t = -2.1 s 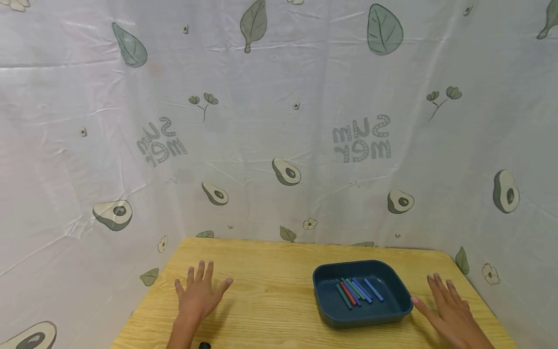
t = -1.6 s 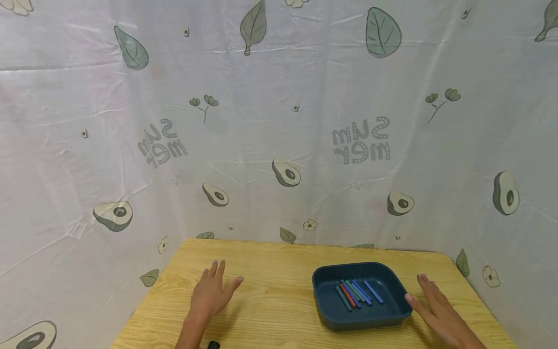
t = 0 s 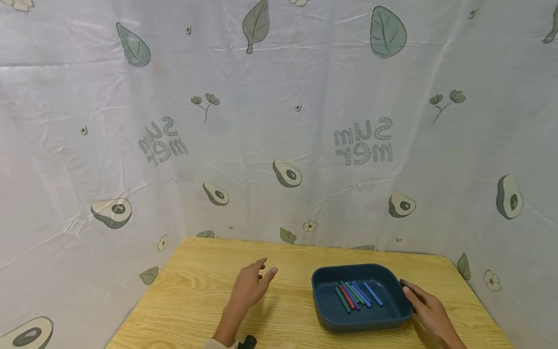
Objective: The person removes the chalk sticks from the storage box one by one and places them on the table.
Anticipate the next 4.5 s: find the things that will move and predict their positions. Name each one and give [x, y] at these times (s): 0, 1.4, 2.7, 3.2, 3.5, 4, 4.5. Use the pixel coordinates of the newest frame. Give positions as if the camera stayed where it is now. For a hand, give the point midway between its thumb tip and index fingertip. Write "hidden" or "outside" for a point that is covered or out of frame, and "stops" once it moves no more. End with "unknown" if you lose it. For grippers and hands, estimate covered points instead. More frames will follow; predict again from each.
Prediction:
left hand: [277, 264] [322, 266] [349, 278] [347, 286] [347, 292] [343, 293] unknown
right hand: [407, 280] [411, 291] stops

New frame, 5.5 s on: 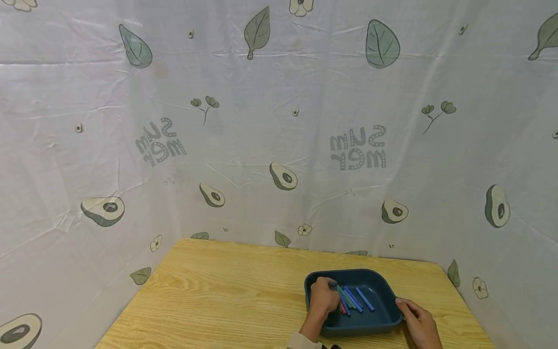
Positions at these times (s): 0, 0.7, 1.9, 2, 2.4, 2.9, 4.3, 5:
teal green chalk stick: [338, 296] [332, 284] [284, 280] [280, 281] [268, 286] [266, 299] [268, 295] [268, 295]
left hand: [341, 289] [336, 279] [290, 272] [285, 273] [273, 278] [270, 291] [280, 275] [313, 264]

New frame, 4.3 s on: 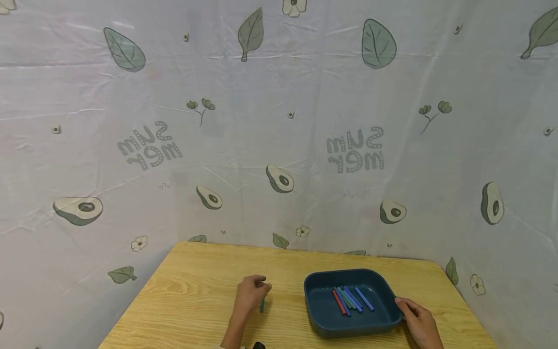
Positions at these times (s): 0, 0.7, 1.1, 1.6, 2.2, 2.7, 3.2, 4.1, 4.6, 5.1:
left hand: [274, 280] [307, 270] [324, 274] [337, 283] [342, 293] [342, 304] [341, 301] [346, 303] [347, 290] [346, 286]

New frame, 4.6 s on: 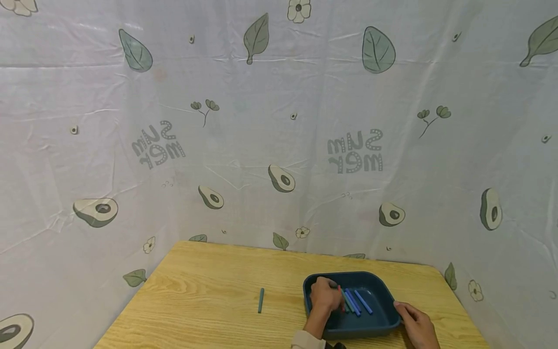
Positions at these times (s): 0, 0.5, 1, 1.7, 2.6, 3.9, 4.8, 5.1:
red chalk stick: [342, 299] [339, 289] [327, 279] [298, 271] [269, 277] [255, 293] [257, 300] [257, 300]
left hand: [346, 290] [345, 285] [331, 273] [301, 267] [273, 272] [258, 289] [260, 292] [264, 285]

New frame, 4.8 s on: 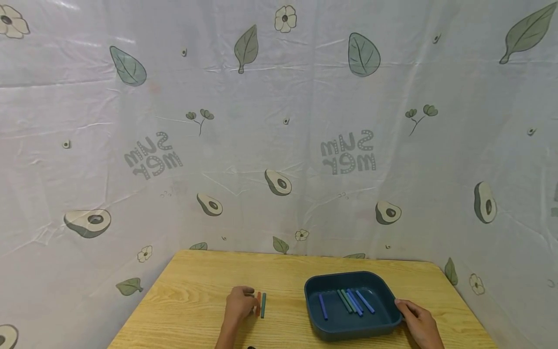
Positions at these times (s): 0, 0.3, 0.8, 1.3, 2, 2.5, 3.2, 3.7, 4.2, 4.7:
blue chalk stick: [323, 306] [323, 306] [323, 306] [323, 306] [323, 306] [323, 306] [332, 302] [336, 303] stops
left hand: [261, 296] [265, 288] [277, 278] [298, 268] [330, 273] [338, 280] [343, 285] [351, 288] [347, 285] [342, 286]

